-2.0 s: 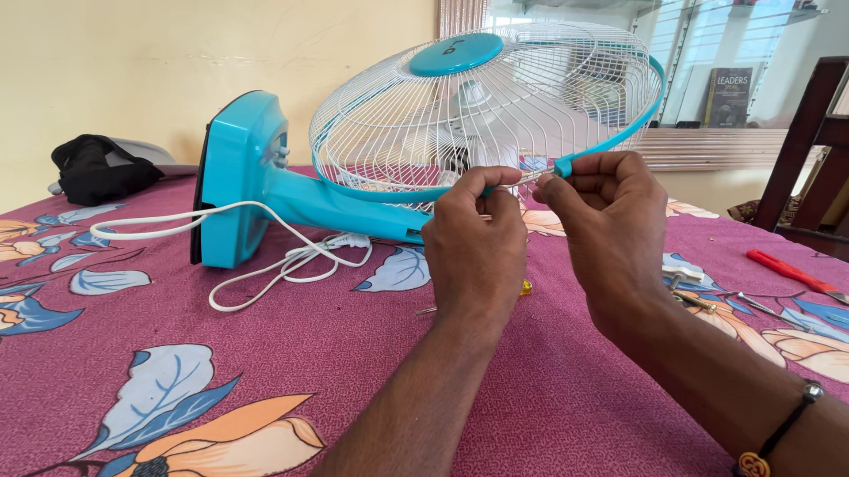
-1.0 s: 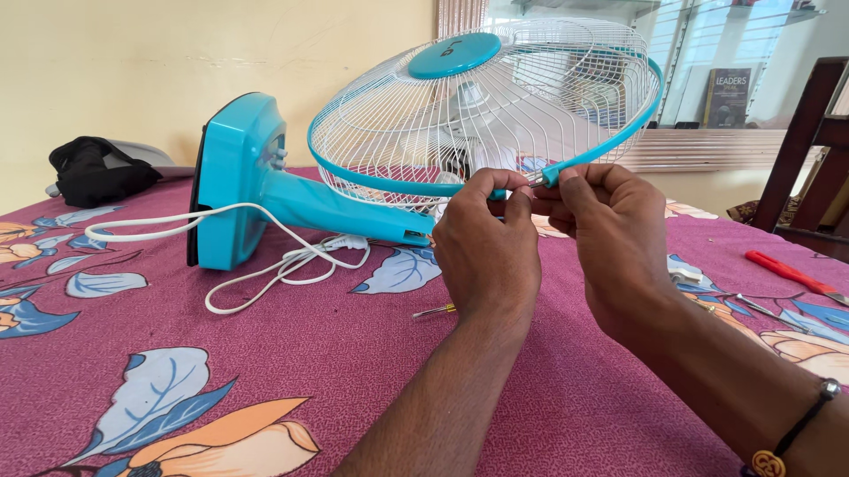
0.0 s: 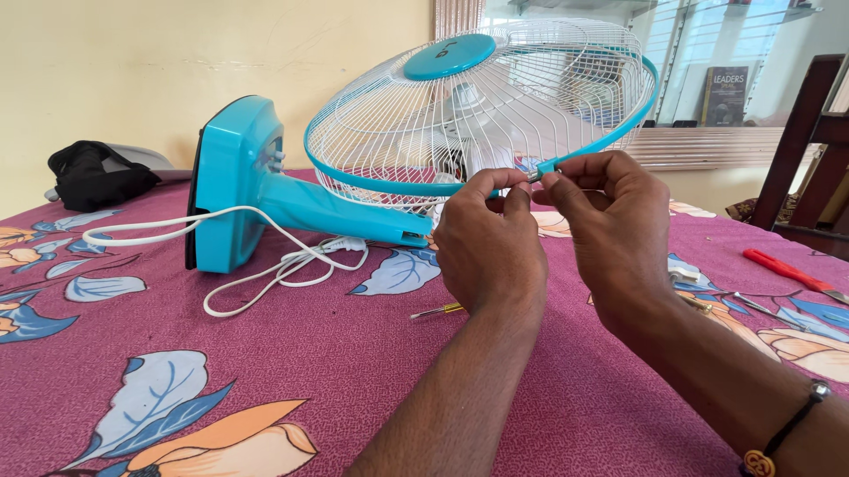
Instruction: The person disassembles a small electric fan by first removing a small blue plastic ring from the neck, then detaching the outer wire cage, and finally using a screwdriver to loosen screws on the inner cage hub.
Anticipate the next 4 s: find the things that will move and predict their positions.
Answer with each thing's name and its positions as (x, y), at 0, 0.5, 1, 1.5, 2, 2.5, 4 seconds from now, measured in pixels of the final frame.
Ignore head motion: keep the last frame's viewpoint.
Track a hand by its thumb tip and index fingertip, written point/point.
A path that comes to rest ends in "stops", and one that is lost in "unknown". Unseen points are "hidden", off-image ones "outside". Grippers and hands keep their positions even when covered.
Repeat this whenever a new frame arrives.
blue plastic rim ring: (620, 134) (585, 179) (589, 180) (553, 184) (574, 188) (574, 192) (587, 194)
small metal screw: (533, 178) hidden hidden hidden (660, 222) (668, 274) hidden
left hand: (522, 189)/(521, 188) (528, 178)/(521, 184) (534, 181)/(516, 194) (520, 176)/(509, 175) (510, 170)/(500, 169) (503, 179)/(493, 175) (513, 198)/(489, 206)
right hand: (551, 179)/(557, 175) (555, 184)/(543, 196) (548, 187)/(540, 197) (576, 186)/(569, 194) (680, 234)/(681, 233) (687, 289)/(682, 282) (550, 195)/(543, 215)

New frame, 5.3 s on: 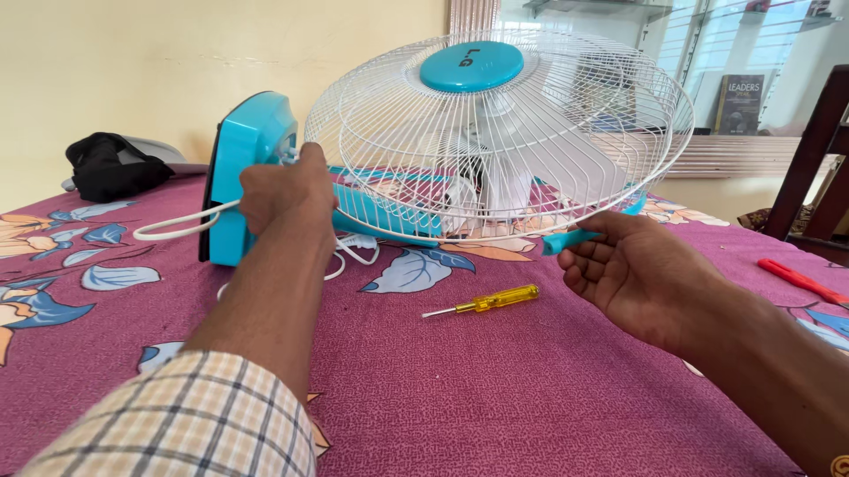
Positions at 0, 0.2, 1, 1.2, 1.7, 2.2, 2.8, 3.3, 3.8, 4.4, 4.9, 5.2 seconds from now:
blue plastic rim ring: (634, 208) (637, 205) (674, 188) (705, 177) (709, 186) (666, 170) (655, 143) (601, 168) (745, 88) (669, 73) (689, 84) (649, 76)
left hand: (314, 153)/(309, 180) (322, 159)/(318, 192) (351, 202)/(342, 216) (351, 205)/(343, 216) (343, 206)/(335, 216) (328, 191)/(320, 202) (323, 201)/(316, 206) (335, 201)/(320, 218) (308, 188)/(305, 190) (321, 200)/(296, 200) (284, 203)/(264, 200) (326, 206)/(293, 178)
right hand: (586, 221)/(580, 235) (588, 218)/(580, 233) (645, 224)/(631, 228) (706, 219)/(690, 217) (666, 217)/(650, 227) (618, 228)/(605, 242) (601, 239)/(614, 235) (628, 257)/(630, 270) (643, 243)/(635, 262) (623, 239)/(644, 205) (684, 203)/(664, 209) (711, 205)/(689, 224)

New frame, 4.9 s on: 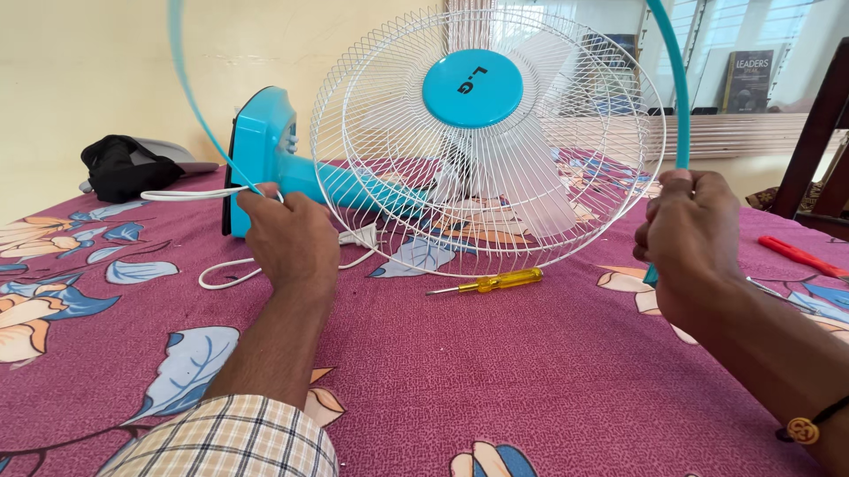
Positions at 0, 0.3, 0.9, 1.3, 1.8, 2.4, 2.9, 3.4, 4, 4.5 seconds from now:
blue plastic rim ring: (674, 60) (636, 53) outside outside outside (819, 117) (717, 184) (722, 186) (618, 278) (618, 278)
left hand: (282, 193)/(263, 190) (323, 195)/(290, 168) (435, 157)/(410, 132) (604, 163)/(580, 138) (654, 205)/(616, 169) (670, 266)/(601, 244) (714, 250)/(666, 247) (646, 256)/(622, 263) (633, 248)/(628, 247) (492, 146)/(490, 134)
right hand: (673, 179)/(655, 186) (700, 179)/(678, 199) (750, 191)/(745, 206) outside outside outside (781, 263)/(791, 289) (740, 273)/(749, 290) (809, 258)/(814, 253) (659, 206)/(657, 213)

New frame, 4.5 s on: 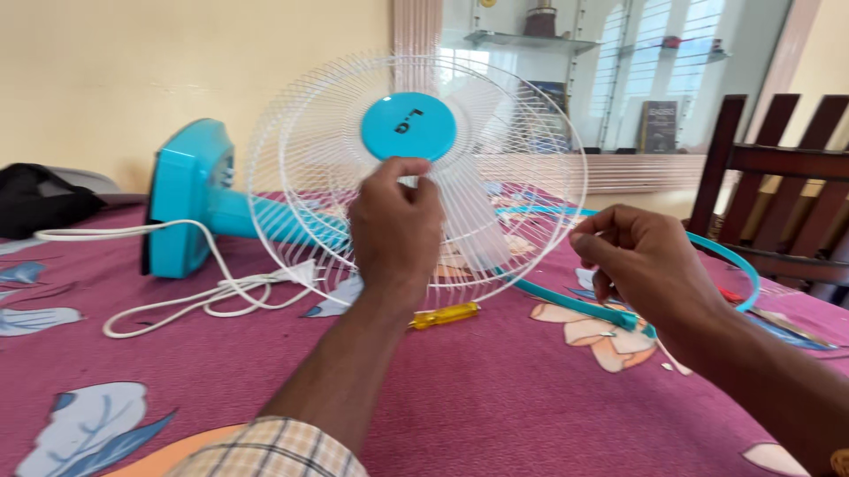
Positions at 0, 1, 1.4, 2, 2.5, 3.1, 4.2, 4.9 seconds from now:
white wire front cage with blue hub: (414, 159) (412, 159) (421, 154) (425, 165) (463, 173) (497, 113) (352, 133) (403, 247)
yellow screwdriver: (435, 317) (435, 317) (435, 317) (435, 317) (435, 317) (440, 343) (313, 326) (202, 271)
left hand: (425, 183)/(424, 171) (329, 224)/(301, 246) (346, 220)/(299, 230) (330, 215)/(296, 228) (342, 235)/(333, 244) (433, 346)/(418, 333) (304, 338)/(311, 312) (241, 333)/(204, 329)
right hand: (577, 241)/(577, 248) (543, 180)/(547, 201) (541, 179)/(535, 201) (535, 205)/(533, 217) (606, 184)/(595, 193) (657, 96)/(640, 118) (525, 238)/(588, 173) (513, 412)/(495, 380)

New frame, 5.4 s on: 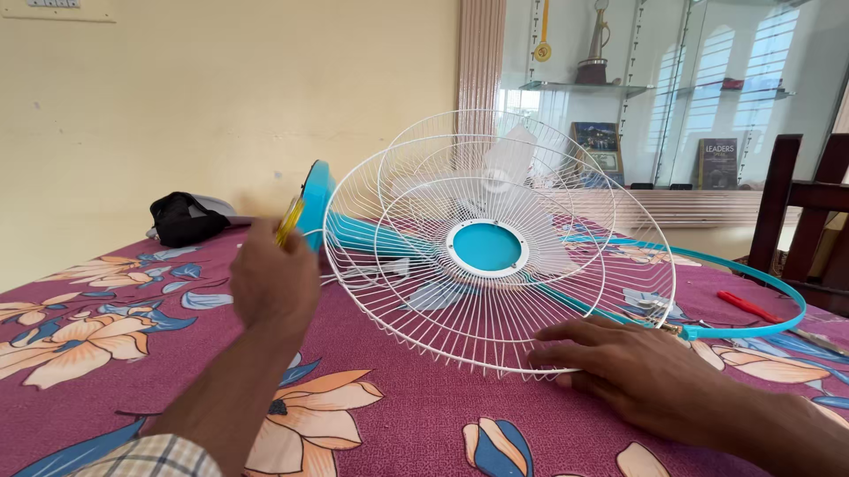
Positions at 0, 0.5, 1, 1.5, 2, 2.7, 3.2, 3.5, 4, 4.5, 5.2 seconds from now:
white wire front cage with blue hub: (491, 249) (489, 265) (479, 277) (479, 277) (479, 277) (479, 277) (482, 284) (477, 262) (488, 260) (491, 271) (490, 264)
yellow screwdriver: (288, 223) (449, 204) (496, 229) (499, 241) (513, 234) (556, 234) (554, 236) (553, 220) (549, 263) (553, 280) (558, 206)
left hand: (293, 236)/(282, 233) (456, 207)/(450, 200) (499, 238)/(488, 238) (501, 249)/(492, 244) (515, 243)/(509, 234) (337, 178)/(320, 175) (332, 244)/(347, 255) (331, 222)/(343, 233) (338, 231)/(320, 234) (524, 280)/(500, 263) (519, 297)/(488, 287)
right hand: (559, 385)/(529, 362) (562, 409)/(534, 362) (550, 418)/(532, 352) (510, 235)/(511, 224) (519, 226)/(513, 233) (565, 218)/(572, 217) (560, 217)/(569, 215) (557, 203)/(563, 200) (553, 238)/(558, 239) (557, 249)/(560, 258) (560, 191)/(568, 183)

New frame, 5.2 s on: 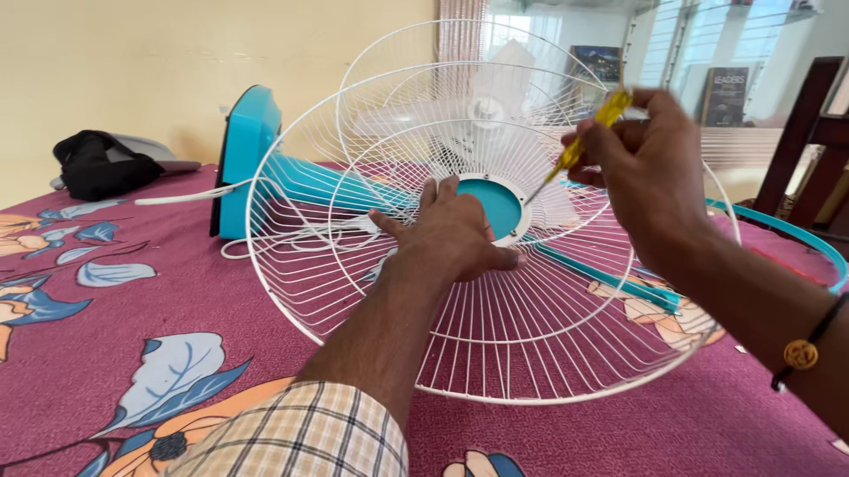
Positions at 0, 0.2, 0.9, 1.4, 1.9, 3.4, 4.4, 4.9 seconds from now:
yellow screwdriver: (578, 147) (576, 174) (584, 184) (583, 185) (576, 180) (586, 185) (582, 179) (540, 169)
left hand: (524, 270)/(483, 256) (520, 276)/(476, 265) (532, 266)/(474, 221) (530, 263)/(476, 236) (532, 263)/(478, 227) (530, 269)/(475, 209) (532, 269)/(478, 214) (528, 276)/(484, 221)
right hand: (591, 121)/(602, 111) (591, 152)/(600, 155) (595, 158)/(614, 159) (592, 158)/(613, 160) (568, 177)/(599, 146) (579, 164)/(620, 155) (561, 177)/(606, 146) (527, 180)/(538, 148)

